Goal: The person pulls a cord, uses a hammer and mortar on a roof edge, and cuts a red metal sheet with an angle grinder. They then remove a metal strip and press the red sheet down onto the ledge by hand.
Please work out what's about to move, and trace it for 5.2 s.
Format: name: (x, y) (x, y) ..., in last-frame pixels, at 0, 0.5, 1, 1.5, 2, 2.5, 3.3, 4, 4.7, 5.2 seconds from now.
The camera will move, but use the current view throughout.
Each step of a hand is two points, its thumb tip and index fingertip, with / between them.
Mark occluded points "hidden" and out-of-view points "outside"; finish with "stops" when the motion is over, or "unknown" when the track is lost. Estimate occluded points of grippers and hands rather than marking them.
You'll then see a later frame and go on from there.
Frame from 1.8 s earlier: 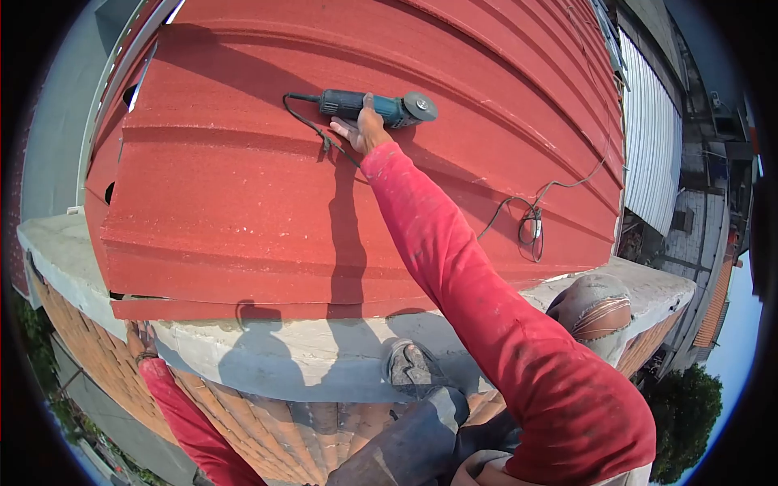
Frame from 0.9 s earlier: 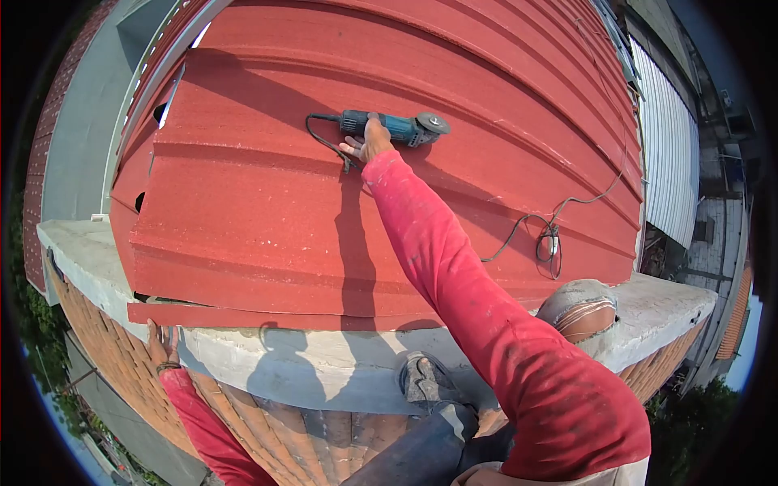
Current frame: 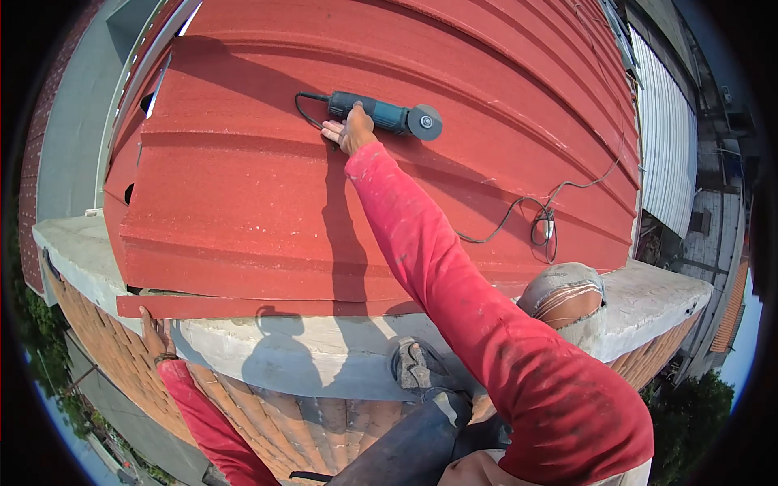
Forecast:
teal angle grinder: (383, 114) (401, 119) stops
long thin metal strip: (310, 309) (334, 313) (390, 298) (481, 295) hidden hidden (612, 177) stops
red ribbed metal roof sheet: (359, 200) (359, 200) (359, 200) (359, 200) (359, 200) (359, 200) (482, 217) (489, 221) (494, 211) (455, 204)
left hand: (139, 311)/(145, 307) (55, 303)/(60, 304) unknown
right hand: (357, 100)/(348, 116) (372, 244)/(388, 229) (484, 302)/(487, 282) (555, 295)/(557, 291) unknown

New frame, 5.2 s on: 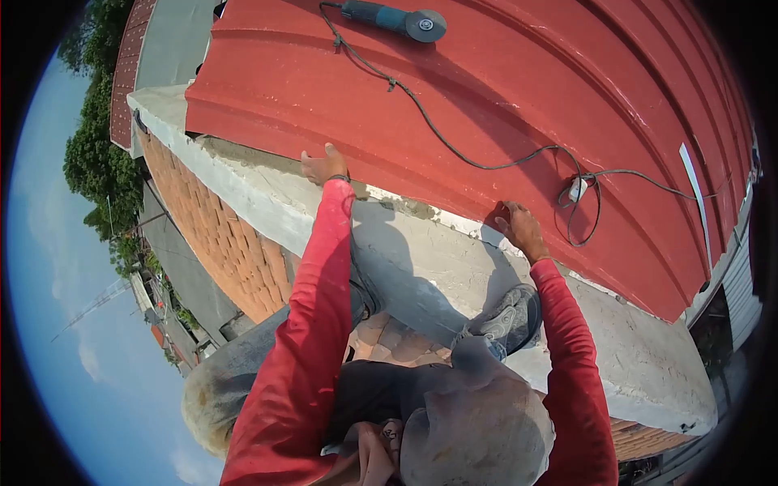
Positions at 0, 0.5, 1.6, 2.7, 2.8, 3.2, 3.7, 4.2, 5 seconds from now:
red ribbed metal roof sheet: (456, 115) (476, 120) (464, 137) (493, 133) (493, 133) (492, 120) (451, 94) (446, 89) (443, 94)
left hand: (332, 142)/(310, 148) (304, 154)/(309, 158) (270, 157)/(268, 153) (387, 170)/(350, 152) (388, 169)/(351, 151) (388, 163)/(347, 144) (388, 168)/(367, 122) (395, 169)/(381, 124) (320, 109)/(304, 106)
right hand: (500, 220)/(509, 202) (442, 210)/(449, 172) (439, 210)/(441, 171) (448, 198)/(475, 171) stops

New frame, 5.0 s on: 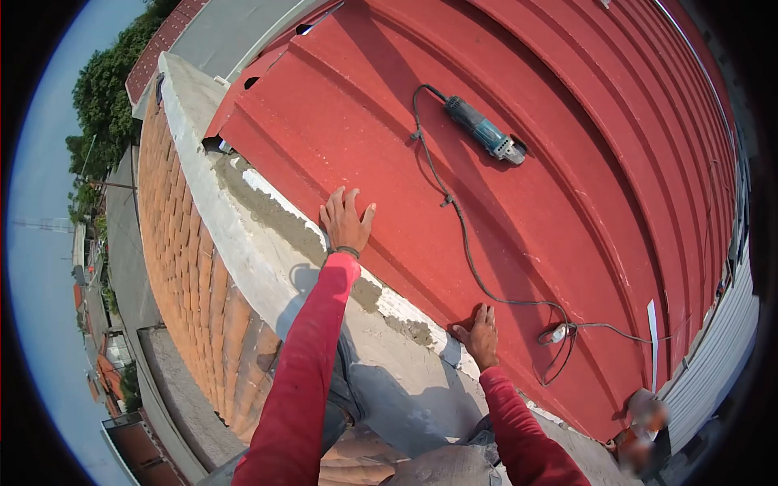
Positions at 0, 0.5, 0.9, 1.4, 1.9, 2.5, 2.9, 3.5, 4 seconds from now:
left hand: (371, 206)/(355, 195) (371, 247)/(374, 219) (360, 204)/(329, 198) (338, 193)/(315, 216) (356, 209)/(327, 221) (386, 237)/(357, 258) (334, 189)/(303, 188) (192, 139)/(185, 146) (234, 144)/(232, 157)
right hand: (455, 330)/(482, 307) (454, 322)/(474, 299) (460, 323)/(475, 300) (461, 322)/(475, 301) (444, 322)/(475, 294) (442, 312)/(464, 285) (440, 315)/(464, 286) (504, 313)/(514, 317) (421, 289)/(431, 293)

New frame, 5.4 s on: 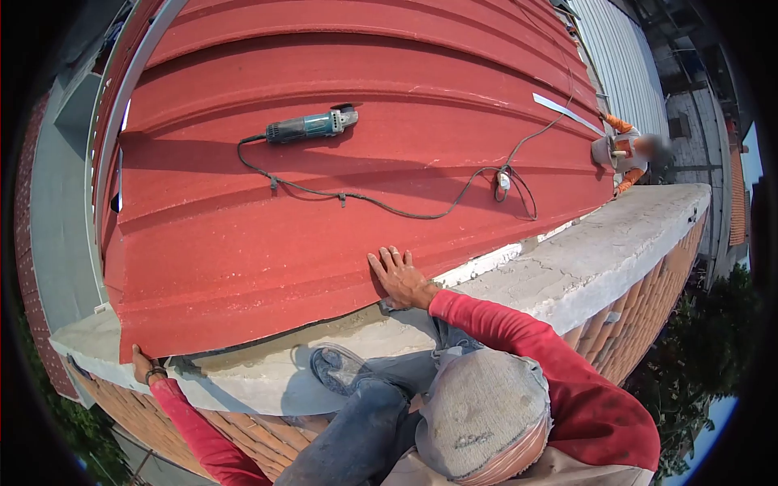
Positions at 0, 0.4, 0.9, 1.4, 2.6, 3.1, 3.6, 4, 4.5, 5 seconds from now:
red ribbed metal roof sheet: (371, 194) (369, 189) (369, 190) (374, 198) (365, 201) (376, 180) (373, 166) (382, 175) (379, 185) (384, 198)
left hand: (134, 343)/(137, 345) (132, 345)/(138, 349) (147, 340)/(155, 351) (274, 305)/(248, 281) (205, 336)/(209, 343) (182, 340)/(186, 330) (239, 325)/(206, 341) (259, 315)/(214, 325) (259, 317)/(215, 322) (253, 320)/(210, 323)
right hand: (391, 300)/(375, 254) (394, 299)/(376, 255) (386, 297)/(371, 258) (441, 253)/(441, 237) (398, 270)/(400, 247) (389, 263)/(391, 250) (387, 263)/(390, 249) (386, 267)/(391, 249) (394, 292)/(391, 238) (432, 274)/(440, 232)

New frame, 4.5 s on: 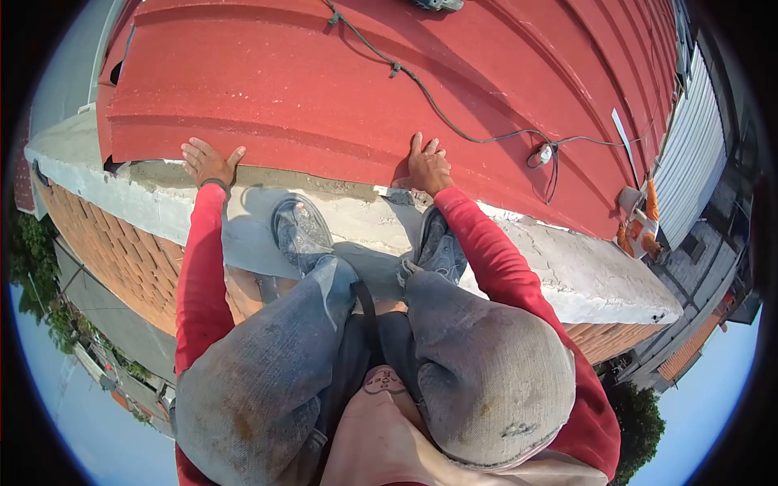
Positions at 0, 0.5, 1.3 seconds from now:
red ribbed metal roof sheet: (438, 79) (439, 94) (438, 74)
right hand: (395, 186)/(422, 134) (438, 190)/(469, 158) (431, 150)/(463, 145)

